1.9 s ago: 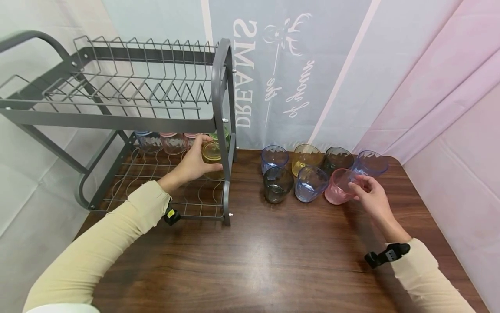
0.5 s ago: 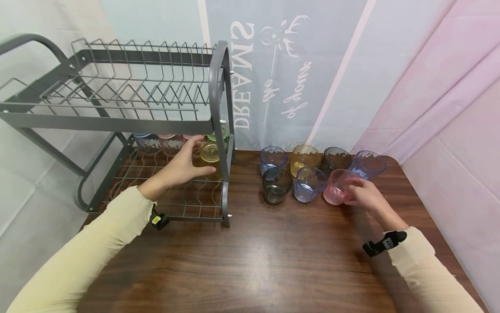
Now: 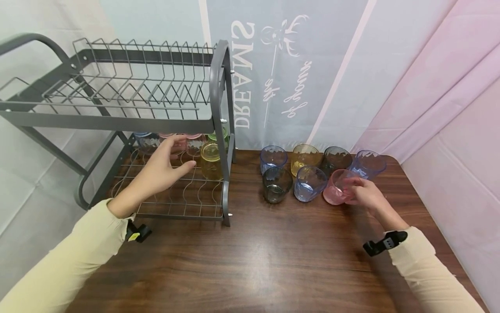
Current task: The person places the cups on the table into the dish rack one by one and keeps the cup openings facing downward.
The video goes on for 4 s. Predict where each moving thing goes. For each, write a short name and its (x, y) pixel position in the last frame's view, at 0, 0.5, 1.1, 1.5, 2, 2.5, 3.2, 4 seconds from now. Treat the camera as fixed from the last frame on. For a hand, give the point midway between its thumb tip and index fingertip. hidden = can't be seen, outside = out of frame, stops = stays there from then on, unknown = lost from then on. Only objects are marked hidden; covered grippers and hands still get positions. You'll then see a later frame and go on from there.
pink translucent cup: (338, 188) (340, 189) (343, 190) (341, 190) (338, 194) (323, 196) (297, 202) (286, 206)
left hand: (191, 149) (192, 151) (202, 172) (225, 185) (252, 194) (267, 192) (290, 201) (292, 208)
right hand: (352, 185) (352, 186) (358, 186) (356, 185) (351, 188) (338, 192) (308, 199) (295, 202)

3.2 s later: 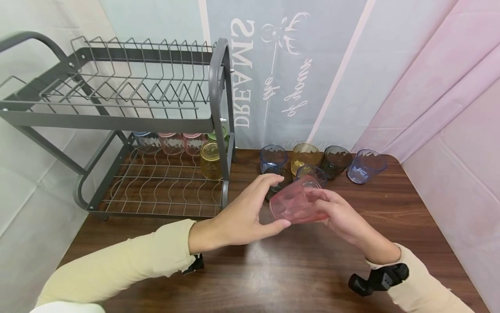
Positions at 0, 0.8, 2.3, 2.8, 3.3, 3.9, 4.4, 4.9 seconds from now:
pink translucent cup: (297, 202) (287, 206) (287, 206) (282, 208) (276, 209) (267, 214) (258, 216) (228, 213)
left hand: (290, 201) (293, 208) (287, 208) (288, 209) (286, 211) (282, 218) (272, 218) (242, 214)
right hand: (308, 199) (296, 201) (293, 206) (286, 210) (301, 203) (322, 187) (331, 179) (338, 174)

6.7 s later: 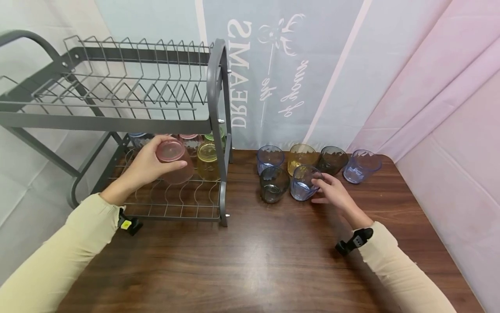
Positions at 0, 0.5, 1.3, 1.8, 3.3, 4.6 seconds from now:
left hand: (179, 152) (186, 151) (186, 150) (186, 151) (165, 150) (228, 192)

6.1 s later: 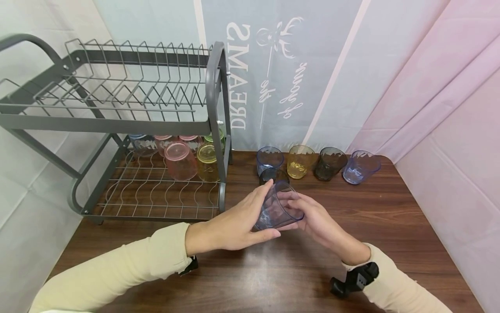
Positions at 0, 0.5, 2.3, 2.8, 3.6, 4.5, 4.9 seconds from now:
blue translucent cup: (277, 207) (274, 207) (275, 206) (275, 210) (270, 210) (256, 209) (236, 212)
left hand: (280, 207) (278, 207) (275, 200) (279, 208) (278, 202) (268, 206) (250, 207)

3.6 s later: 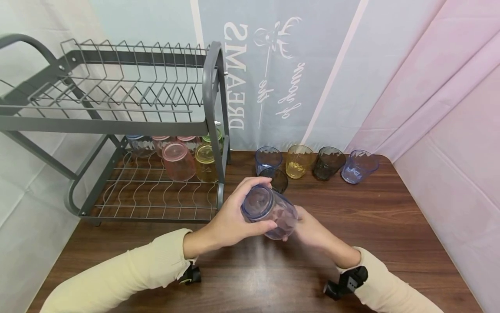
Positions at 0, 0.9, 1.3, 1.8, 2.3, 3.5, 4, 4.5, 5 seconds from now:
blue translucent cup: (269, 210) (254, 210) (234, 213) (201, 215) (161, 199) (142, 159) (148, 159) stops
left hand: (277, 203) (266, 207) (249, 208) (214, 210) (172, 190) (142, 146) (151, 147) stops
right hand: (279, 220) (296, 188) (298, 182) (292, 180) (286, 178) (283, 181) stops

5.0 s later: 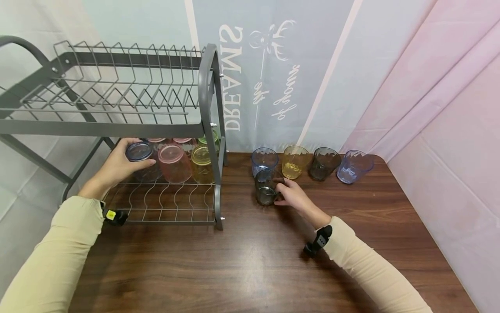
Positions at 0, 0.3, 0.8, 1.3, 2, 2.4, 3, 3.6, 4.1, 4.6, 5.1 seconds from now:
dark gray translucent cup: (268, 186) (268, 186) (268, 186) (269, 187) (272, 190) (273, 191) (276, 190) (271, 196) (263, 200) stops
left hand: (147, 151) (145, 152) (145, 150) (135, 143) (133, 158) (139, 173) (170, 198) (219, 199) (255, 201) (268, 204) (266, 202)
right hand: (279, 184) (279, 184) (280, 184) (282, 185) (285, 187) (286, 189) (288, 188) (285, 194) (277, 197) (272, 200) (269, 197)

